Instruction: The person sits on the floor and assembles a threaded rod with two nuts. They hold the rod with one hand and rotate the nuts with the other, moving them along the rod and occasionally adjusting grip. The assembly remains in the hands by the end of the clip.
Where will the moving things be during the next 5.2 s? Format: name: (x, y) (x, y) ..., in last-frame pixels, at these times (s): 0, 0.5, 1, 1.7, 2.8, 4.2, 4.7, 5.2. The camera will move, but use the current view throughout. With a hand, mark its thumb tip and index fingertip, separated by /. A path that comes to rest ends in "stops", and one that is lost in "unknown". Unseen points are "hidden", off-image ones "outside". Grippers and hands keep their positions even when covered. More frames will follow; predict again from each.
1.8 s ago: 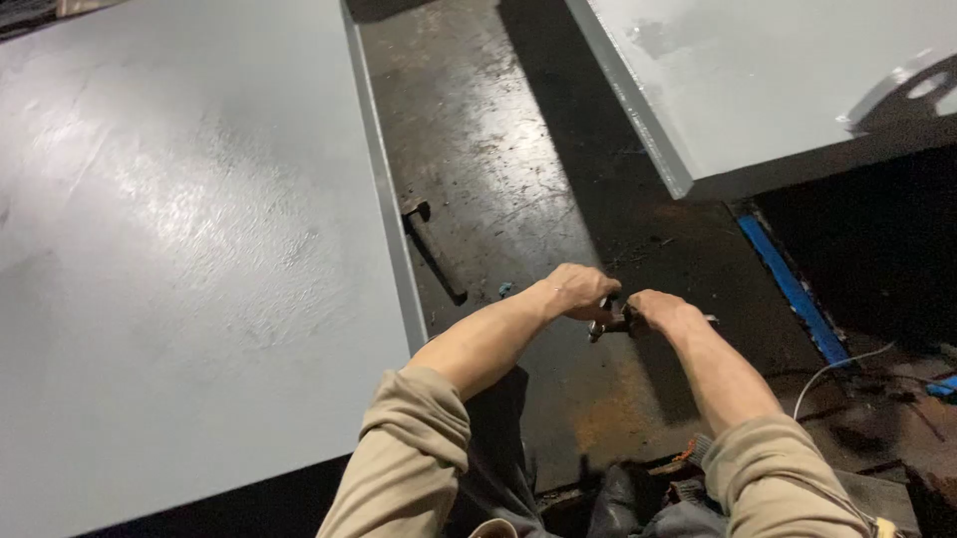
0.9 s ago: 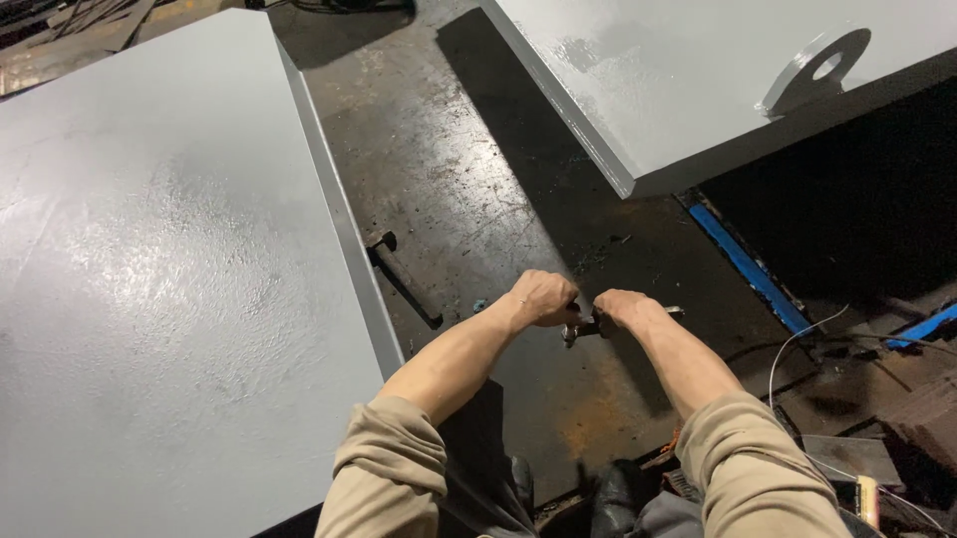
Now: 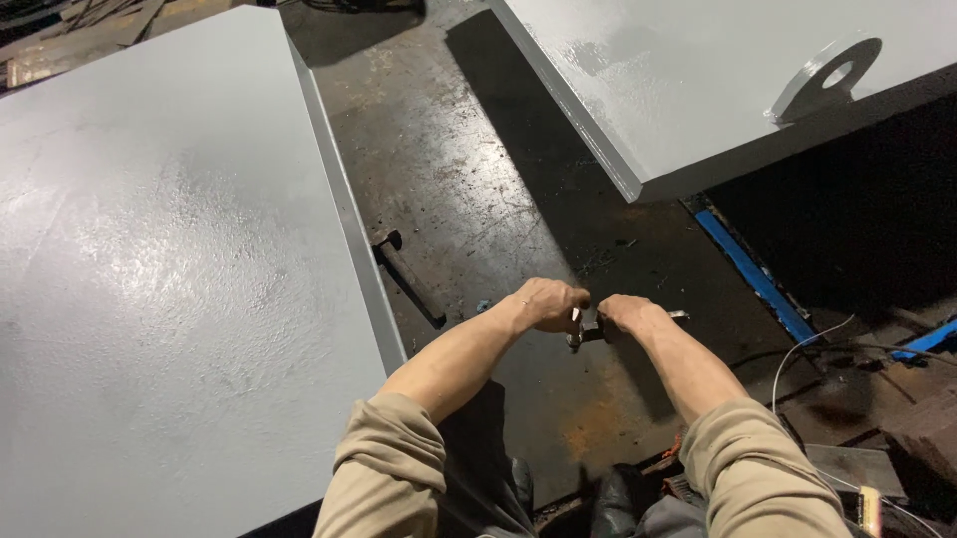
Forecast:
left hand: (578, 324)/(580, 303) (583, 329)/(571, 311) (583, 333)/(576, 311) (585, 329)/(569, 310) (592, 334)/(571, 312) (584, 332)/(570, 312) (589, 328)/(588, 307) (586, 306)/(603, 290)

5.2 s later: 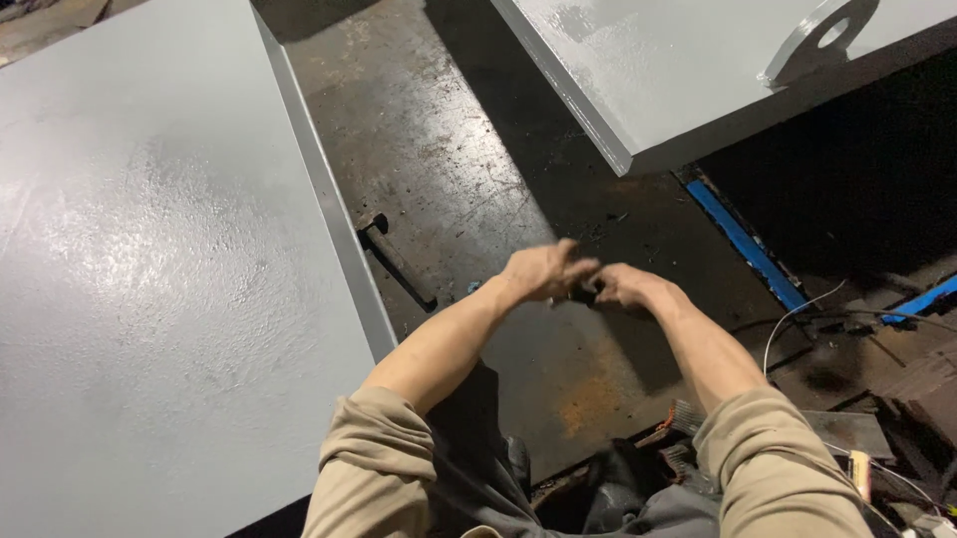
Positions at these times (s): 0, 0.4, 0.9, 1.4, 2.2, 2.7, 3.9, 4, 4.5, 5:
long steel bolt with nut and flat bar: (582, 293) (593, 206) (588, 200) (575, 214) (577, 235) (578, 241) (592, 246) (595, 244) (598, 247) (610, 259)
left hand: (576, 278)/(593, 260) (574, 219)/(546, 207) (575, 219)/(571, 249) (566, 230)/(560, 258) (575, 233)/(553, 266) (574, 237)/(548, 260) (586, 240)/(557, 260) (587, 238)/(559, 258) (589, 243)/(555, 252) (600, 254)/(569, 246)
right hand: (604, 297)/(593, 291) (595, 243)/(584, 231) (584, 245)/(581, 245) (575, 244)/(589, 255) (584, 246)/(598, 244) (582, 250)/(587, 244) (591, 261)/(601, 250) (593, 261)/(603, 253) (596, 267)/(599, 255) (599, 282)/(610, 266)

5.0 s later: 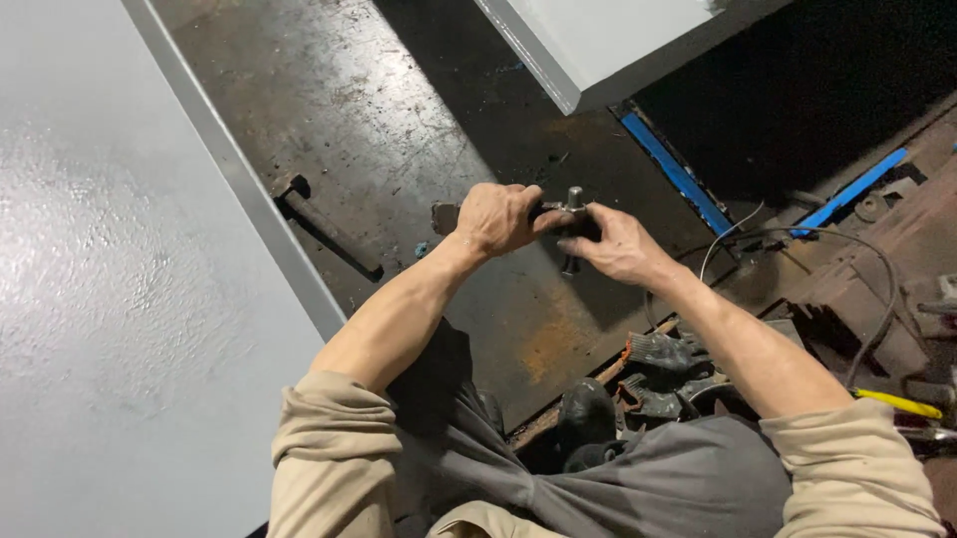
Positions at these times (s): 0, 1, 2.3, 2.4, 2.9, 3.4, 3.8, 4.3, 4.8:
long steel bolt with nut and flat bar: (573, 220) (573, 226) (571, 236) (570, 236) (568, 236) stops
left hand: (563, 216)/(527, 209) (552, 220)/(523, 208) (563, 228)/(523, 215) (561, 230)/(521, 215) (566, 225)/(524, 214) (561, 228)/(515, 222) stops
right hand: (564, 245)/(571, 226) (560, 254)/(558, 231) (564, 262)/(554, 241) (559, 264)/(552, 245) (563, 260)/(563, 250) (558, 263)/(569, 243) (560, 265)/(569, 252) (556, 271)/(567, 263) (559, 263)/(564, 256)

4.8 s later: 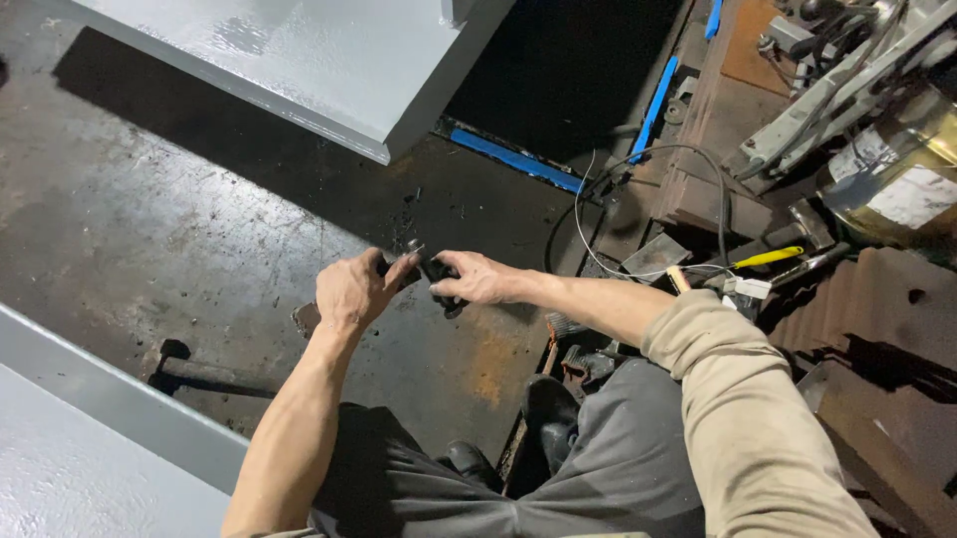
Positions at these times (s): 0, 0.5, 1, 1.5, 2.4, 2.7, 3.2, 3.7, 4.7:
left hand: (414, 260)/(378, 275) (416, 260)/(383, 275) (416, 258)/(386, 271) (415, 259)/(384, 273) (422, 262)/(386, 278) (421, 259)/(391, 273) (422, 257)/(385, 277) (421, 256)/(385, 271) (432, 275)/(396, 274)
right hand: (432, 289)/(438, 278) (430, 293)/(444, 282) (425, 288)/(442, 280) (428, 281)/(437, 276) (435, 287)/(444, 276) (431, 289)/(446, 274) (437, 286)/(445, 278) (441, 281)/(445, 271) (439, 286)/(456, 270)

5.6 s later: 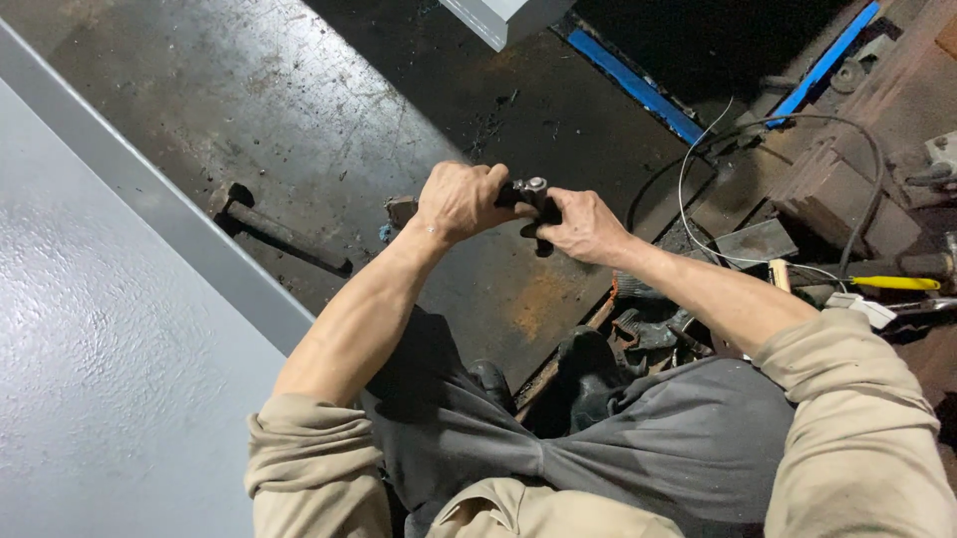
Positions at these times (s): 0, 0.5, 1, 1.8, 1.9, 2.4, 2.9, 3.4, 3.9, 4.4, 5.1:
long steel bolt with nut and flat bar: (538, 205) (530, 190) (524, 168) (507, 162) (506, 163) (503, 161) (505, 159) (503, 158) (501, 161) (508, 172) (512, 169)
left hand: (529, 211)/(488, 190) (528, 192)/(483, 178) (515, 167)/(473, 184) (501, 205)/(466, 180) (493, 204)/(464, 174) (494, 202)/(464, 180) (496, 196)/(465, 178) (496, 190)/(466, 171) (496, 185)/(470, 169) (498, 188)/(478, 172) (506, 184)/(479, 173)
right hand: (534, 231)/(539, 218) (531, 222)/(545, 207) (541, 201)/(541, 201) (545, 179)/(555, 166) (543, 188)/(554, 168) (550, 180)/(556, 170) (552, 181)/(563, 166) (545, 177)/(554, 166) (556, 160)/(554, 187) (543, 181)/(548, 179) (544, 186)/(549, 175)

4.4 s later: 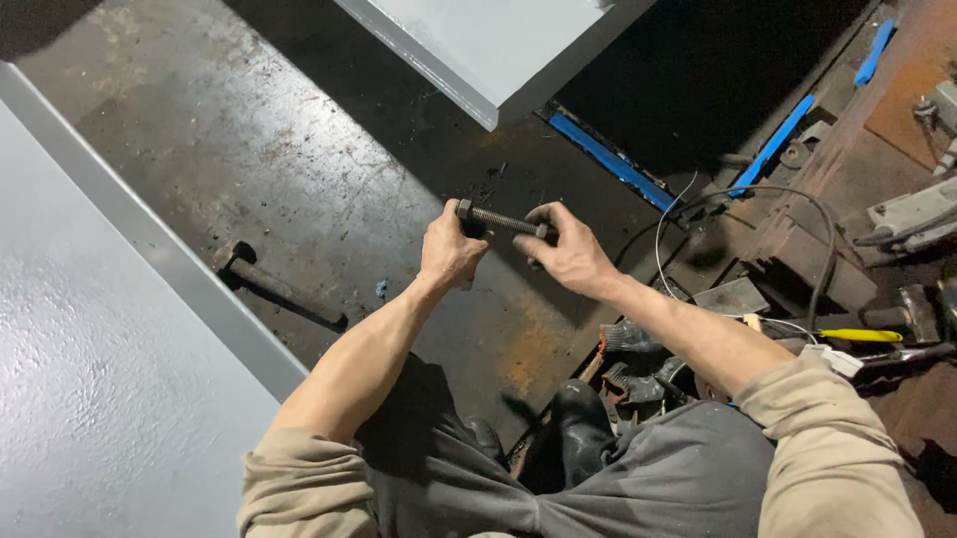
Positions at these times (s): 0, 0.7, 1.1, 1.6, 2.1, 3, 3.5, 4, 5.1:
long steel bolt with nut and flat bar: (495, 220) (499, 217) (502, 219) (501, 241) (503, 242) (504, 245) (510, 246) (513, 245) (518, 244)
left hand: (487, 234)/(468, 220) (494, 230)/(468, 221) (503, 238)/(477, 225) (503, 255)/(489, 235) (501, 258)/(483, 252) (500, 264)/(482, 250) (504, 262)/(489, 244) stops

